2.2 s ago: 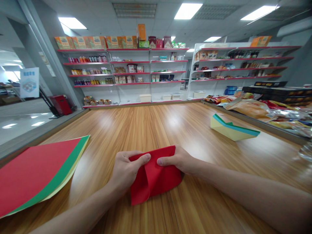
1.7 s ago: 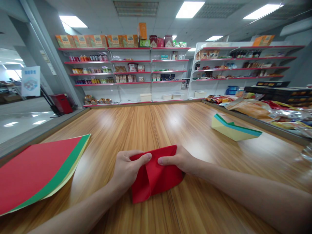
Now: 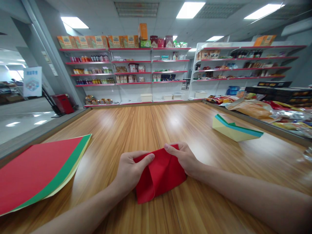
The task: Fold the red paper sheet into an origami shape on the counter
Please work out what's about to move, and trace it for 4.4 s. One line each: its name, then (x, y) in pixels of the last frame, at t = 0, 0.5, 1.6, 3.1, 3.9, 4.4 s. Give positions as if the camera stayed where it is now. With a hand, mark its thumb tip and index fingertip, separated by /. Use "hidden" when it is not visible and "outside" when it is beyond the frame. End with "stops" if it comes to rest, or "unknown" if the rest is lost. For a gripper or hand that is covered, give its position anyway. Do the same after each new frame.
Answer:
folded red paper: (160, 174) (164, 193) (155, 158) (160, 159) (157, 158) (154, 156)
left hand: (156, 156)/(157, 156) (159, 174)/(150, 187) (148, 150)/(151, 155) (154, 154)/(157, 157) (150, 151)/(153, 152) (148, 149)/(150, 149)
right hand: (166, 145)/(162, 155) (158, 162)/(167, 172) (177, 130)/(168, 144) (160, 154)/(157, 149) (160, 154)/(155, 152) (161, 156)/(154, 158)

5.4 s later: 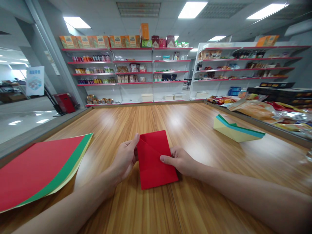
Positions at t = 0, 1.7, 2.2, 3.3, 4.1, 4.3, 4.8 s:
folded red paper: (156, 160) (151, 174) (156, 154) (154, 165) (152, 153) (156, 156) (160, 153)
left hand: (141, 136)/(147, 144) (144, 136)/(141, 154) (152, 149)/(155, 147) (146, 141)/(150, 148) (141, 140)/(142, 147) (154, 151)/(154, 147) (153, 152)/(158, 152)

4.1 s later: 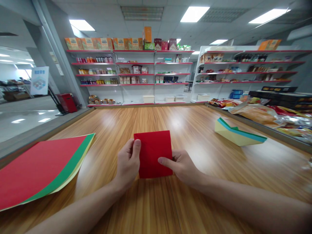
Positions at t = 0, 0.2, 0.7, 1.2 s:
folded red paper: (154, 155) (157, 158) (161, 155) (162, 188)
left hand: (143, 141)/(144, 149) (156, 153)/(156, 148) (155, 154)/(159, 154) (154, 173)/(157, 175)
right hand: (159, 161)/(156, 163) (161, 155)/(156, 155) (166, 147)/(162, 147) (165, 165)/(165, 170)

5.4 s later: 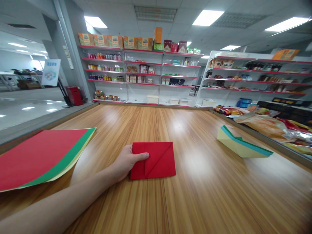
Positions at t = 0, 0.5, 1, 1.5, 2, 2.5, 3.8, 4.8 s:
left hand: (150, 155)/(151, 151) (151, 155)/(151, 152) (150, 153)/(146, 145) (145, 170)/(155, 156) (148, 166)/(157, 155) (150, 166)/(157, 155) (151, 173)/(156, 154) (150, 175)/(157, 154)

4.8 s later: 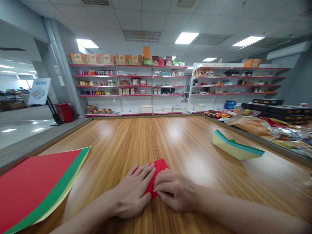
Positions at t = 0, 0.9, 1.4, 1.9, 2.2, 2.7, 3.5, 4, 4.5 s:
right hand: (161, 193)/(157, 198) (163, 186)/(158, 191) (163, 186)/(157, 190) (164, 183)/(158, 187) (164, 184)/(159, 188) (165, 182)/(159, 185) (166, 176)/(161, 180) (167, 175)/(161, 178) (168, 171)/(162, 174)

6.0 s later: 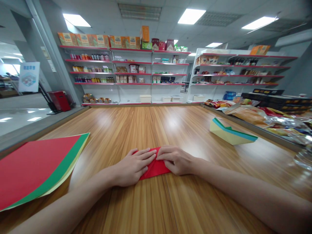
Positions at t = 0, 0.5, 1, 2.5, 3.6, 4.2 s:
left hand: (148, 168)/(159, 156) (149, 168)/(160, 156) (149, 169)/(160, 157) (145, 177)/(161, 159) unknown
right hand: (165, 162)/(156, 163) (164, 168)/(156, 173) (158, 185)/(147, 188) (159, 178)/(150, 182) (165, 158)/(158, 161) (168, 156)/(160, 160)

